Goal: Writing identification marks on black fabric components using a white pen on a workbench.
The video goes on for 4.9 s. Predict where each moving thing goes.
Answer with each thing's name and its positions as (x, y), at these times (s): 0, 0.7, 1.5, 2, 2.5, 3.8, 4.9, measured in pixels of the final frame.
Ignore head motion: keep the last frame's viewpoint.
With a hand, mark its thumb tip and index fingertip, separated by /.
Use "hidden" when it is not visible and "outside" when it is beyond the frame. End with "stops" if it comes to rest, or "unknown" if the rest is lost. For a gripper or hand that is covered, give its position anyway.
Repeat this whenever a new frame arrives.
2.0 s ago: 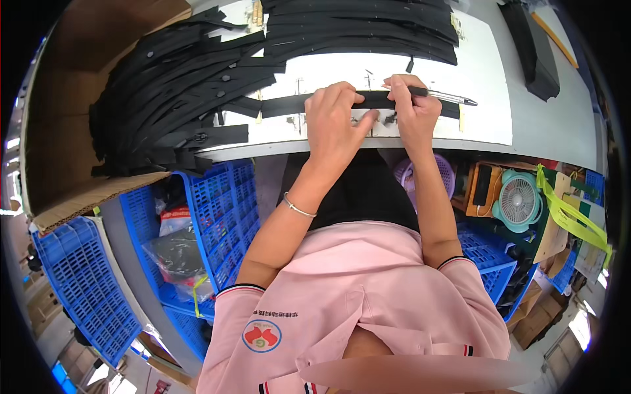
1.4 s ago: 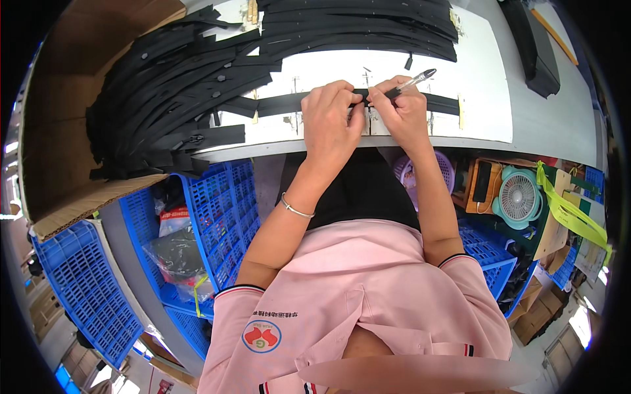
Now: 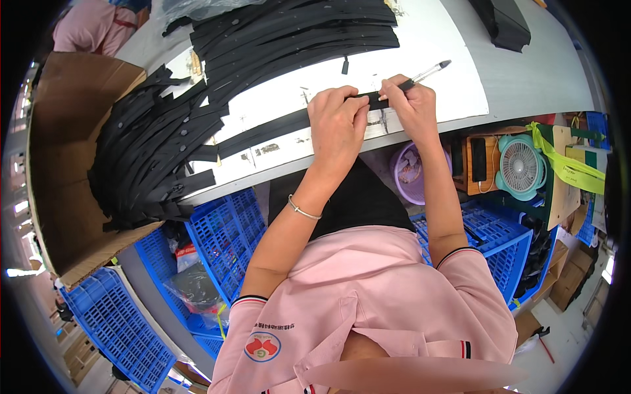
pen with black grip: (414, 80) (436, 87) (418, 80) (384, 139) (418, 141) (297, 106) (288, 109)
black zipper strip: (320, 114) (312, 111) (309, 77) stops
black zipper strip: hidden hidden (168, 158) (277, 132) (309, 116) (304, 119) (302, 119)
left hand: (365, 107)/(365, 100) (357, 131)/(348, 103) (194, 148)/(189, 136) (339, 128)/(332, 100) (308, 150)/(281, 120) (282, 157)/(245, 132) (284, 162)/(248, 138)
right hand: (384, 83)/(383, 93) (405, 84)/(398, 91) (389, 78)/(383, 86) (365, 106)/(366, 91) (404, 111)/(401, 92) (261, 119)/(263, 120) (254, 124)/(259, 122)

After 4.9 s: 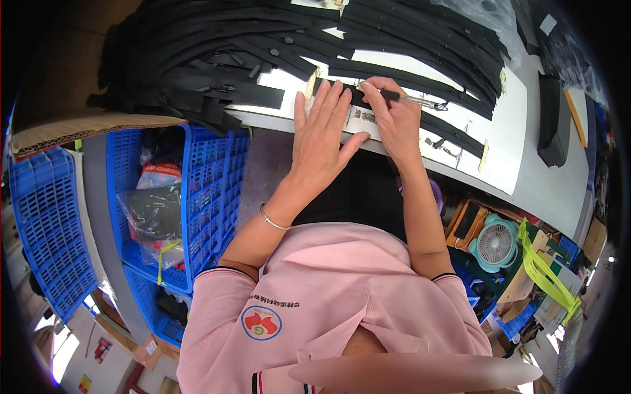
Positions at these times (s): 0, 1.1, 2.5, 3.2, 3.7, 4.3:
pen with black grip: (404, 98) (468, 122) (490, 148) (483, 142) (483, 144) (498, 160)
black zipper strip: (409, 113) (406, 112) (405, 113) (409, 116) (411, 106) (413, 94)
left hand: (362, 136)/(347, 94) (358, 134)/(341, 92) (394, 152)/(399, 118) (451, 143)/(454, 136) unknown
right hand: (365, 87)/(365, 87) (437, 104)/(429, 107) (465, 130)/(455, 133) (467, 127)/(460, 131) (464, 133)/(458, 139) (484, 137)/(476, 134)

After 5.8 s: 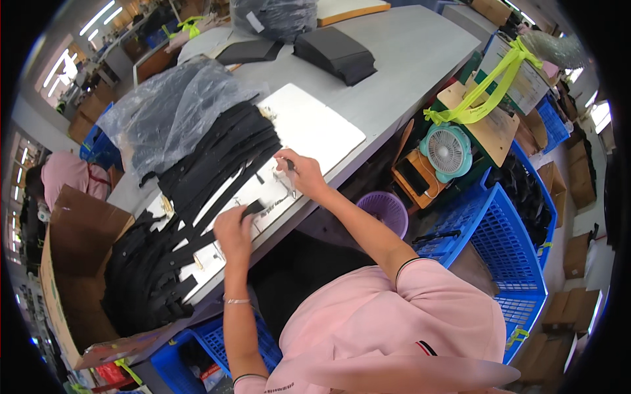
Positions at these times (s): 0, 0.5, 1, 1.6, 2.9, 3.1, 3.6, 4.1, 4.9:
pen with black grip: (291, 172) (315, 204) (330, 187) (249, 202) (237, 209) (262, 178) (264, 184) (262, 188) (299, 158)
black zipper strip: (202, 241) (236, 224) (253, 213) (249, 215) (250, 216) stops
left hand: (248, 218)/(245, 208) (272, 214)/(259, 198) (244, 249)/(222, 238) (240, 252)/(213, 244) (240, 252)/(214, 244) (239, 252)/(213, 244) (267, 231)/(245, 219) (265, 233)/(247, 219) (261, 231)/(244, 218)
right hand: (281, 164)/(277, 158) (302, 191)/(292, 176) (315, 181)/(305, 167) (227, 215)/(225, 216) (224, 227)/(230, 234) (246, 193)/(248, 201) (247, 199)/(254, 204) (250, 205)/(257, 209) (281, 167)/(284, 179)

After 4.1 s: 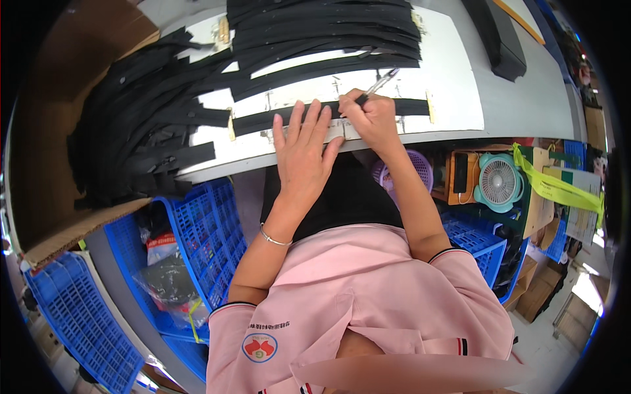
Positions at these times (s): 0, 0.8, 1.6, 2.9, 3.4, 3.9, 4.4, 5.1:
pen with black grip: (370, 92) (423, 94) (428, 100) (451, 112) (447, 111) (443, 111) (396, 152) (427, 146)
black zipper strip: (331, 109) (323, 112) (327, 114) (340, 111) (327, 66) stops
black zipper strip: hidden hidden hidden hidden hidden (168, 113) (307, 108) (331, 110)
left hand: (337, 141)/(328, 112) (334, 135)/(326, 108) (388, 114)/(388, 105) (382, 124)/(381, 99) (346, 90)/(349, 66) (232, 112)/(233, 104) (370, 135)/(364, 100) (293, 151)/(258, 121)
right hand: (342, 98)/(344, 107) (402, 87)/(393, 98) (405, 92)/(397, 100) (426, 97)/(415, 100) (428, 89)/(419, 81) (419, 88)/(412, 81) (388, 125)/(396, 106) (423, 123)/(426, 106)

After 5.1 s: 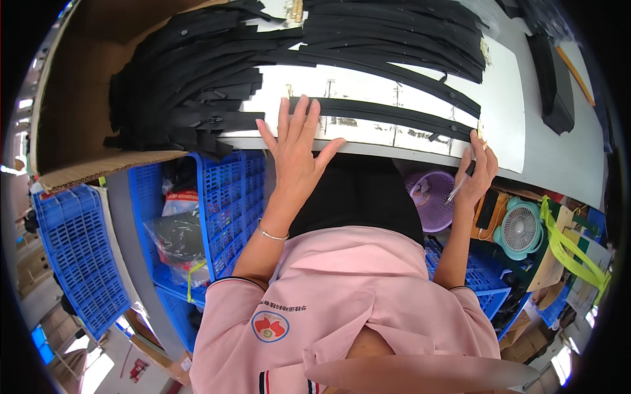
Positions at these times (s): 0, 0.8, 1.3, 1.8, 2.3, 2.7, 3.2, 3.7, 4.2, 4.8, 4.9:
pen with black grip: (466, 174) (375, 94) (368, 96) (417, 109) (440, 108) (436, 109) (448, 119) (488, 127) (481, 128) (486, 136) (479, 134)
left hand: (341, 142)/(314, 105) (345, 141)/(319, 104) (344, 140)/(319, 104) (342, 141)/(318, 104) (380, 156)/(359, 106) (387, 157)/(379, 118) (383, 155)/(377, 119) (401, 150)/(398, 120) (438, 132)/(439, 122) stops
right hand: (468, 151)/(475, 136) (339, 91)/(340, 94) (334, 102)/(337, 107) (379, 99)/(374, 106) (409, 98)/(405, 107) (406, 102)/(401, 109) (419, 114)/(413, 120) (464, 111)/(454, 118) (459, 113)/(453, 119) (462, 117)/(454, 123) (460, 121)/(453, 127)

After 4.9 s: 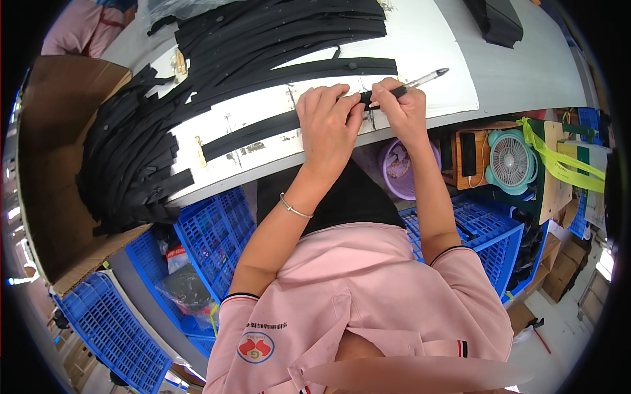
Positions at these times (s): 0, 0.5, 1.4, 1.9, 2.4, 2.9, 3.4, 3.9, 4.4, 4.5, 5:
pen with black grip: (406, 88) (395, 77) (403, 89) (335, 71) (344, 147) (391, 139) (399, 139) (366, 127) (273, 101) (273, 102) (268, 106)
black zipper strip: (295, 119) (295, 114) (273, 74) (277, 57) (274, 71) stops
black zipper strip: hidden hidden hidden (125, 149) (232, 137) (298, 116) (299, 113) (293, 114) (290, 116) (289, 116) hidden
left hand: (359, 108)/(356, 99) (358, 105)/(355, 94) (224, 107)/(227, 75) (174, 127)/(171, 121) (305, 124)/(301, 106) (306, 147)/(285, 117) (267, 159)/(233, 135) (271, 154)/(234, 133) stops
right hand: (377, 84)/(374, 94) (367, 86)/(369, 93) (375, 75)/(369, 60) (326, 60)/(322, 42) (325, 122)/(322, 98) (384, 115)/(381, 95) (393, 108)/(386, 93) (324, 106)/(316, 93) (241, 120)/(248, 118) (241, 121)/(249, 119) (241, 130)/(252, 133)

